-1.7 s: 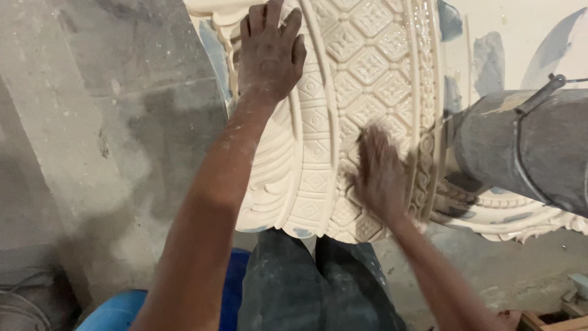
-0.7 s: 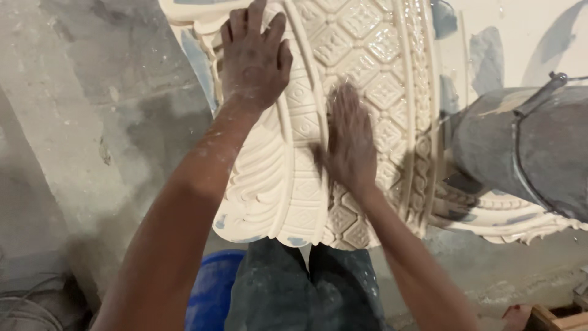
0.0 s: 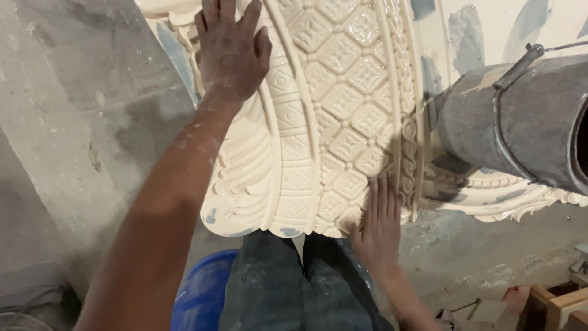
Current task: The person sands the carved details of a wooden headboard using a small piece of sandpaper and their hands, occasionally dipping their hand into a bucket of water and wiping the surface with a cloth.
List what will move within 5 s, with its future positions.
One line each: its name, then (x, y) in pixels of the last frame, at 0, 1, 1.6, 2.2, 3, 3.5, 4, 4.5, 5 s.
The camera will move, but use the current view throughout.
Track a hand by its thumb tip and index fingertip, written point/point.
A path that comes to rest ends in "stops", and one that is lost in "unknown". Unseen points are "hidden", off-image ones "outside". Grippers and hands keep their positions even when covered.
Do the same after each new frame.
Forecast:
small dark folded piece of sandpaper: hidden hidden hidden (404, 184) outside hidden hidden hidden hidden
right hand: (350, 215)/(375, 179) (300, 153)/(325, 114) (354, 246)/(351, 226) (407, 197)/(410, 184) (567, 96)/(565, 94) (567, 113)/(565, 113) outside outside outside

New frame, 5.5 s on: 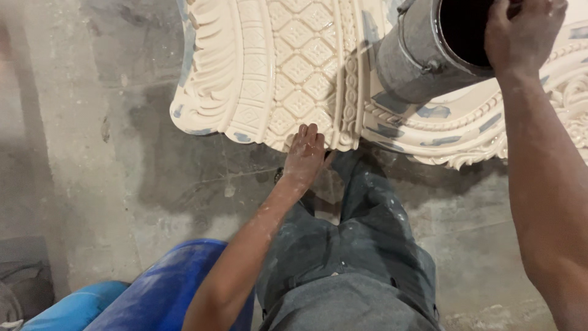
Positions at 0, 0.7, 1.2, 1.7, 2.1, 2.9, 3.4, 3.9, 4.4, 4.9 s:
left hand: (318, 152)/(316, 144) (307, 158)/(309, 153) (309, 153)/(314, 149) (298, 163)/(302, 157) (328, 138)/(334, 130) (283, 140)/(282, 135) (276, 152)/(279, 141) (273, 148)/(276, 141) (285, 141)/(289, 135) (288, 138)/(292, 134)
right hand: (512, 6)/outside (516, 5)/(522, 1) (521, 10)/(520, 7) (524, 10)/outside (521, 13)/outside (514, 18)/(508, 12) (517, 27)/(505, 25) (500, 24)/(499, 24) (500, 26)/(502, 18) (503, 29)/(515, 1)

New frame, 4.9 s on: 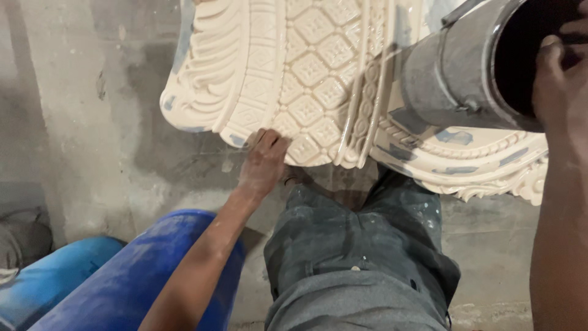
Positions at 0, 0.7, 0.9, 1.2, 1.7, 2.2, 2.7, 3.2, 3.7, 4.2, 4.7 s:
small dark folded piece of sandpaper: hidden hidden hidden hidden hidden hidden hidden hidden (288, 118) (300, 88) (269, 107)
left hand: (282, 147)/(287, 143) (286, 137)/(291, 132) (270, 143)/(277, 140) (308, 123)/(314, 118) (306, 126)/(312, 124) (293, 126)/(302, 123) (325, 117)/(332, 111) (328, 112)/(338, 104) (292, 110)/(289, 99) (236, 81)/(229, 64) (237, 78)/(228, 62)
right hand: (553, 54)/(577, 22) (536, 50)/(545, 33) (543, 53)/(568, 23) (546, 55)/(572, 20) (511, 78)/(493, 70) (361, 86)/(362, 70) (373, 84)/(380, 68) (367, 87)/(375, 73) (326, 115)/(321, 103) (297, 99)/(291, 88) (271, 113)/(266, 109)

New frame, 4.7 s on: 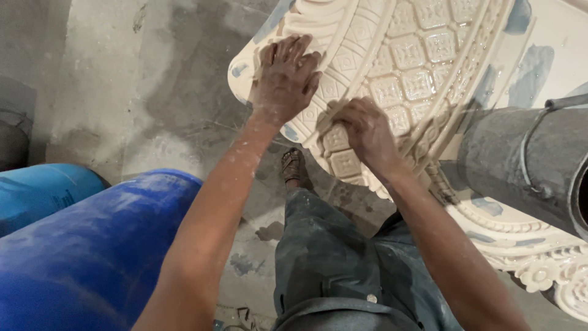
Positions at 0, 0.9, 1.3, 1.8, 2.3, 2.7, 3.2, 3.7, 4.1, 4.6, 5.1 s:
small dark folded piece of sandpaper: (336, 115) (358, 122) (356, 114) (385, 111) (411, 103) (379, 104) (425, 103) (432, 98) (434, 89) (452, 73) (387, 77)
right hand: (336, 122)/(333, 116) (354, 126)/(354, 124) (351, 116)/(351, 111) (394, 110)/(394, 103) (401, 102)/(404, 99) (380, 105)/(382, 105) (430, 100)/(431, 94) (430, 97)/(431, 94) (436, 93)/(436, 91) (451, 72)/(453, 64) (379, 80)/(380, 77)

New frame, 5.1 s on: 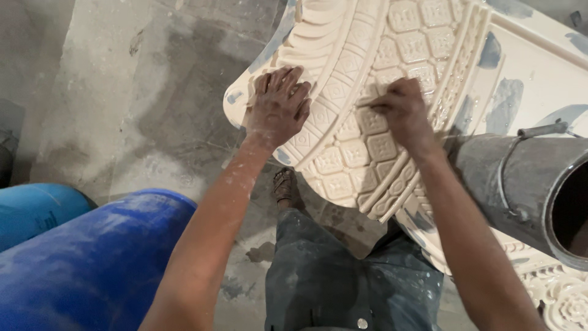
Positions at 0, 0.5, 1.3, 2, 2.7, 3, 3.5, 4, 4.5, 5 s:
small dark folded piece of sandpaper: (375, 105) (362, 106) (426, 83) (410, 97) (435, 98) (419, 97) (443, 93) (425, 92) (406, 92) (378, 84)
right hand: (368, 108)/(368, 105) (367, 107)/(369, 105) (408, 86)/(411, 82) (406, 103)/(403, 95) (439, 99)/(437, 95) (432, 98)/(425, 96) (440, 90)/(438, 90) (437, 91)/(433, 94) (402, 88)/(406, 84) (387, 88)/(387, 83)

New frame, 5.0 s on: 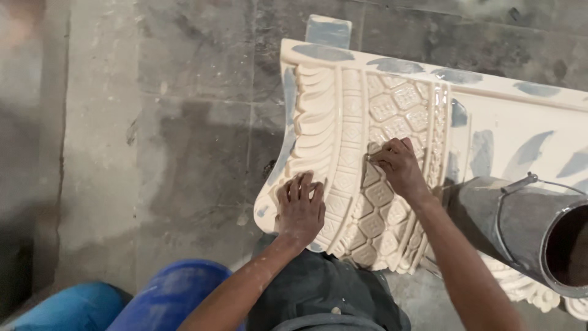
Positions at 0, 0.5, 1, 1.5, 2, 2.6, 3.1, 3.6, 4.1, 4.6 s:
small dark folded piece of sandpaper: (373, 158) (395, 151) (392, 160) (396, 158) (399, 153) (412, 156) (428, 135) (413, 137) (410, 114) (418, 113)
left hand: (323, 202)/(320, 186) (349, 135)/(352, 123) (367, 129)/(376, 114) (361, 133)/(373, 113) (361, 114)/(375, 108) (362, 105)/(378, 102) (362, 108)/(379, 104) (364, 104)/(379, 101) (359, 90)/(374, 91) (358, 88)/(374, 88)
right hand: (382, 161)/(380, 157) (386, 157)/(384, 152) (387, 151)/(389, 151) (396, 148)/(399, 151) (405, 143)/(404, 145) (401, 147)/(403, 147) (427, 134)/(429, 137) (416, 130)/(417, 129) (412, 108)/(412, 109) (412, 109)/(412, 112)

